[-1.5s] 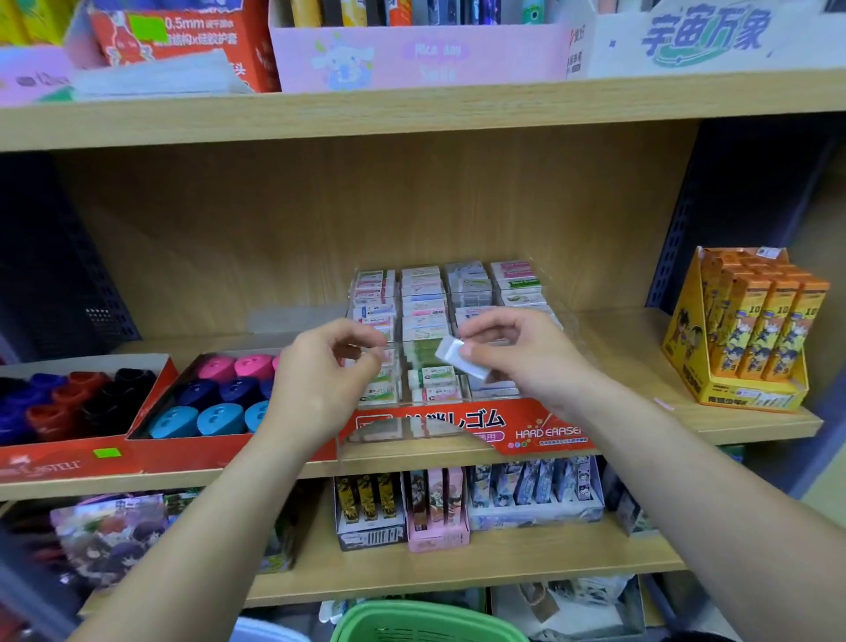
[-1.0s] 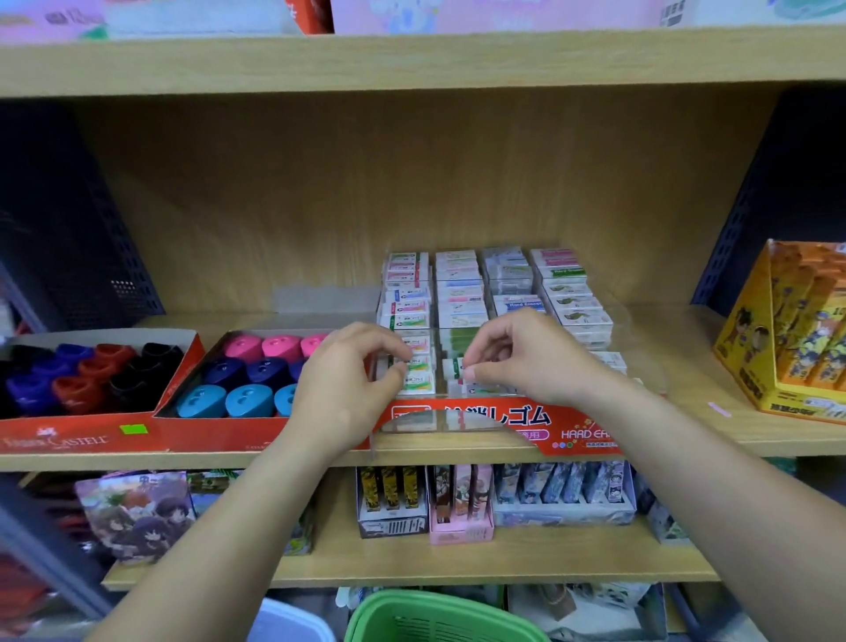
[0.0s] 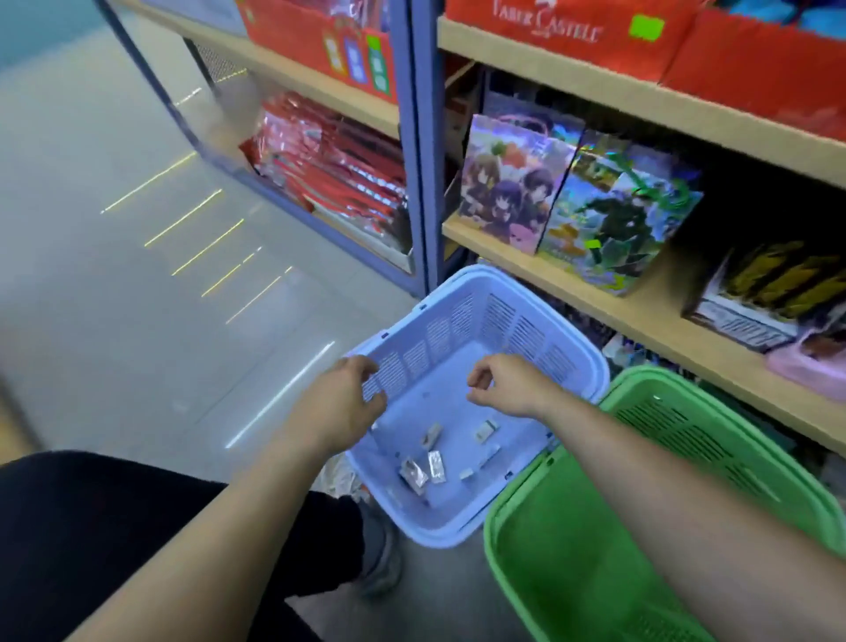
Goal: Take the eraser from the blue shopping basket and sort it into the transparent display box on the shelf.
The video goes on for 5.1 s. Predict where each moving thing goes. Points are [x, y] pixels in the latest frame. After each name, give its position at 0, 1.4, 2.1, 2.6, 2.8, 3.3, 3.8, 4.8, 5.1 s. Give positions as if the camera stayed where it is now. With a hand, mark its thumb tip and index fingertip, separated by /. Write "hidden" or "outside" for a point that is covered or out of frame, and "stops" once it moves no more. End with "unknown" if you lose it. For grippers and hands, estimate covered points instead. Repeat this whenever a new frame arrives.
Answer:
blue shopping basket: [469, 404] [485, 400] [480, 393] [479, 390] [478, 390] [476, 387] stops
left hand: [380, 399]/[373, 371] [354, 369]/[351, 361] stops
right hand: [470, 398]/[474, 389] [456, 428]/[446, 408] [384, 451]/[372, 437] [416, 469]/[404, 435] [402, 457]/[395, 429] [414, 480]/[406, 444] [431, 477]/[416, 451] [438, 491]/[430, 475] [439, 493]/[435, 479]

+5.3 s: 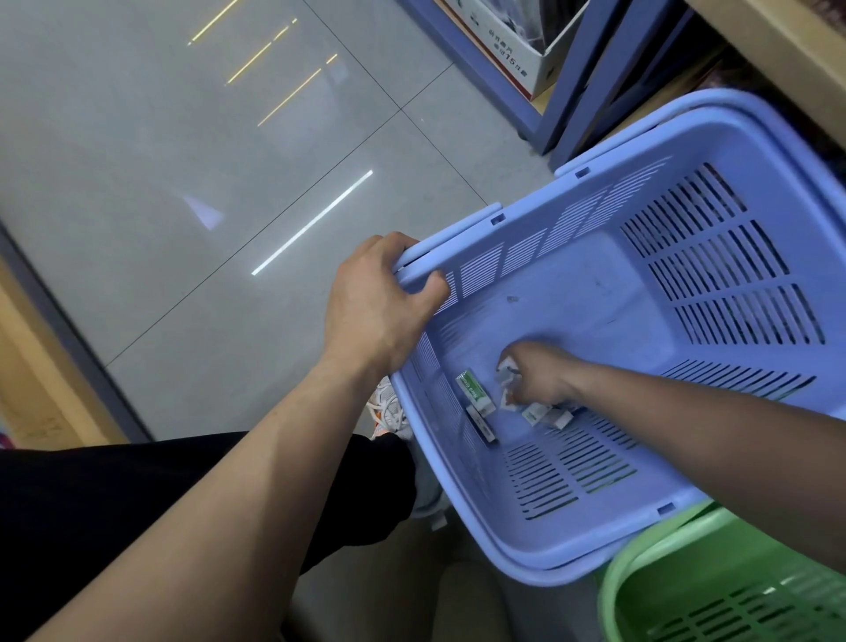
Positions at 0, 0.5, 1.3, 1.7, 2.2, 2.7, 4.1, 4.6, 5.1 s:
blue shopping basket: [624, 335] [622, 335] [620, 333] [628, 348] [564, 341] stops
green-labelled Hard Eraser: [475, 390] [471, 384] [481, 412] [497, 341] outside hidden outside outside outside
left hand: [432, 271]/[426, 267] [435, 271]/[425, 268] [432, 272]/[422, 268] [434, 272]/[425, 257] outside outside outside outside outside
right hand: [511, 401]/[506, 386] [476, 411]/[477, 388] [486, 448]/[476, 415] [479, 363]/[482, 338] outside outside outside outside outside

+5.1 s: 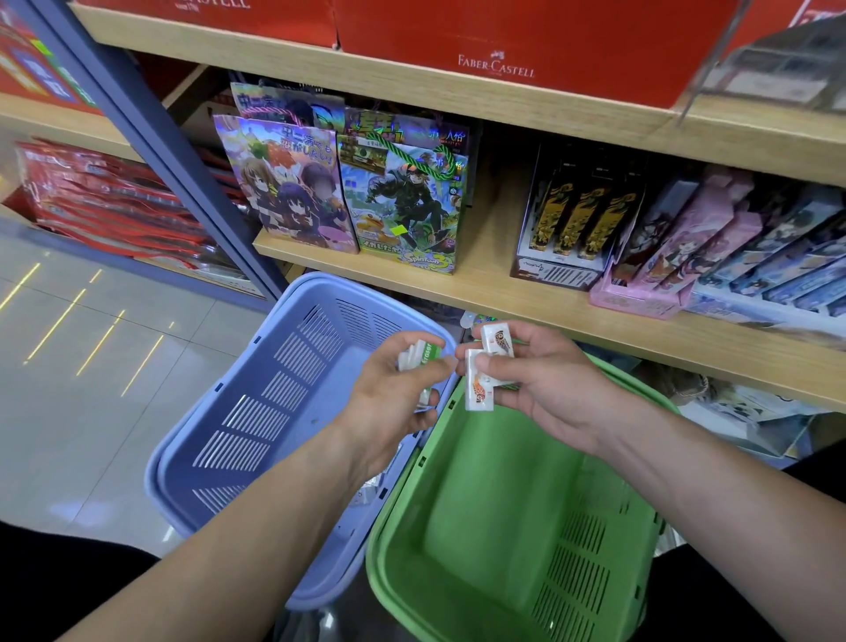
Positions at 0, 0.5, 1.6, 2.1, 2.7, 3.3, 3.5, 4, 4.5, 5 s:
white eraser with brown picture: [497, 344] [509, 339] outside outside outside hidden hidden hidden hidden hidden
white eraser with orange picture: [480, 380] [470, 369] [821, 113] outside outside outside outside outside outside hidden
green-labelled Hard Eraser: [428, 360] [442, 357] [753, 96] outside outside outside outside outside outside outside
left hand: [458, 360]/[447, 346] [482, 363]/[455, 340] [820, 151]/outside unknown
right hand: [472, 364]/[469, 336] [489, 331]/[479, 327] outside outside outside outside outside outside outside outside

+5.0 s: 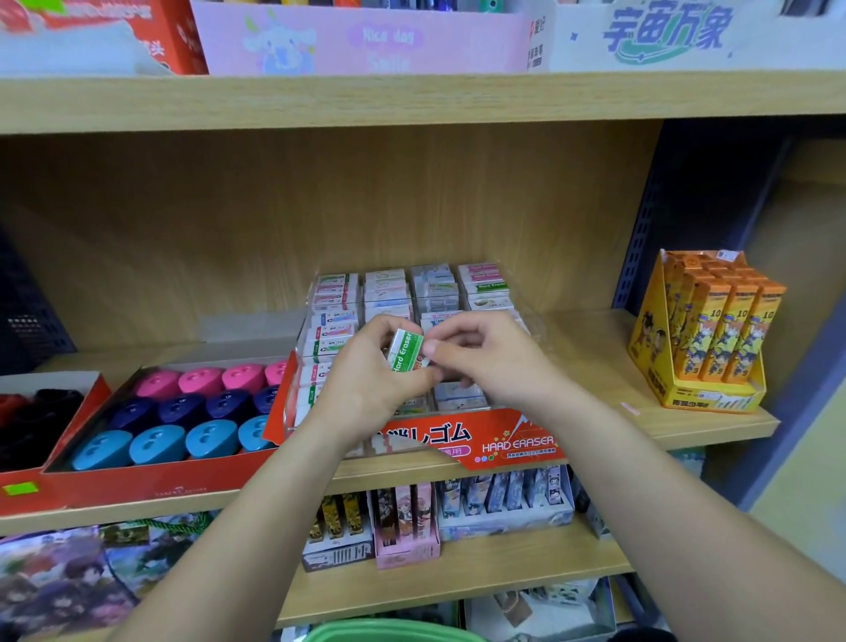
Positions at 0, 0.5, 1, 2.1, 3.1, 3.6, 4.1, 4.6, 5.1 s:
white eraser with orange picture: [424, 355] [463, 336] [518, 379] [522, 386] [522, 386] [522, 386] [522, 386] [522, 386] hidden
green-labelled Hard Eraser: [404, 351] [390, 344] [409, 348] [478, 309] [427, 309] [445, 302] [446, 286] [442, 311] hidden
white eraser with orange picture: hidden [408, 344] hidden [363, 351] [328, 343] [331, 346] [339, 347] [352, 348] [428, 319]
left hand: [442, 366]/[422, 333] [432, 353]/[416, 326] [423, 351]/[437, 341] [368, 348]/[384, 327] [325, 346]/[331, 322] [329, 349]/[337, 326] [337, 347]/[330, 322] [355, 349]/[334, 327] [415, 339]/[402, 329]
right hand: [425, 349]/[421, 345] [479, 318]/[465, 315] [505, 383]/[509, 369] [499, 315]/[492, 294] [442, 306]/[443, 295] [459, 292]/[453, 286] [466, 274]/[456, 270] [449, 304]/[448, 305] [438, 321]/[440, 293]

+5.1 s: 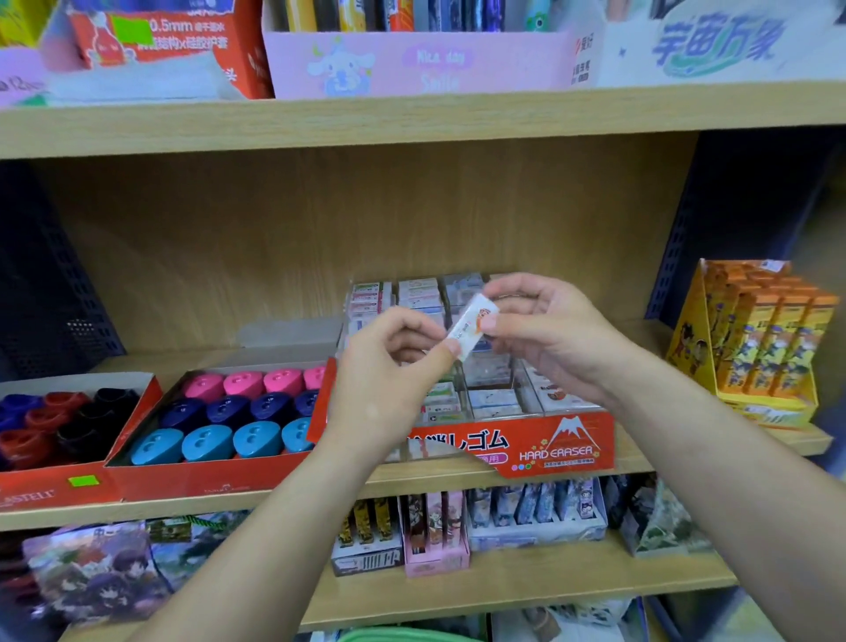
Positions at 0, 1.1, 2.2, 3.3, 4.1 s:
white eraser with orange picture: [472, 326] [581, 401] hidden hidden hidden
left hand: [457, 345]/[445, 336] [379, 476]/[383, 460] outside outside outside
right hand: [479, 328]/[480, 301] [437, 409]/[430, 410] outside outside outside

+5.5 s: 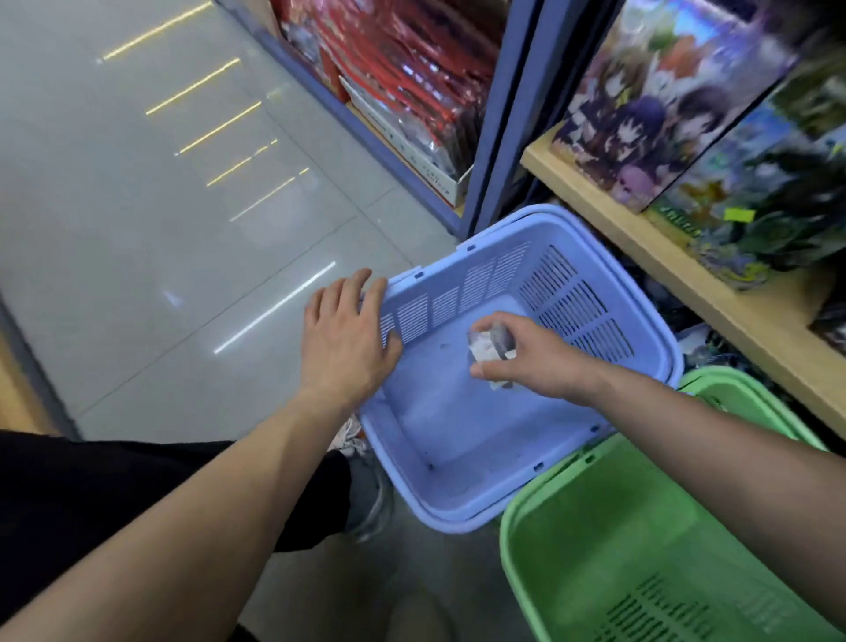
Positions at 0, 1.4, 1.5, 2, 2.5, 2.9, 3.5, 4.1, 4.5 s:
blue shopping basket: [513, 371] [532, 362] stops
bunch of small wrapped erasers: [490, 351] [682, 398] [681, 400] [612, 365] [628, 371] [630, 368] [649, 382] outside outside
white eraser with blue label: hidden [750, 460] [744, 460] [736, 446] [736, 455] [745, 458] [728, 423] outside outside
left hand: [391, 336]/[376, 290] [667, 367]/[646, 359] [681, 371]/[663, 359] [647, 352]/[638, 340] [675, 366]/[646, 360] [673, 357]/[652, 353] [698, 384]/[689, 357] outside outside
right hand: [471, 370]/[473, 336] [715, 403]/[696, 379] [704, 403]/[688, 376] [696, 385]/[702, 365] [688, 390]/[678, 364] [683, 383]/[684, 375] [720, 426]/[719, 365] outside outside

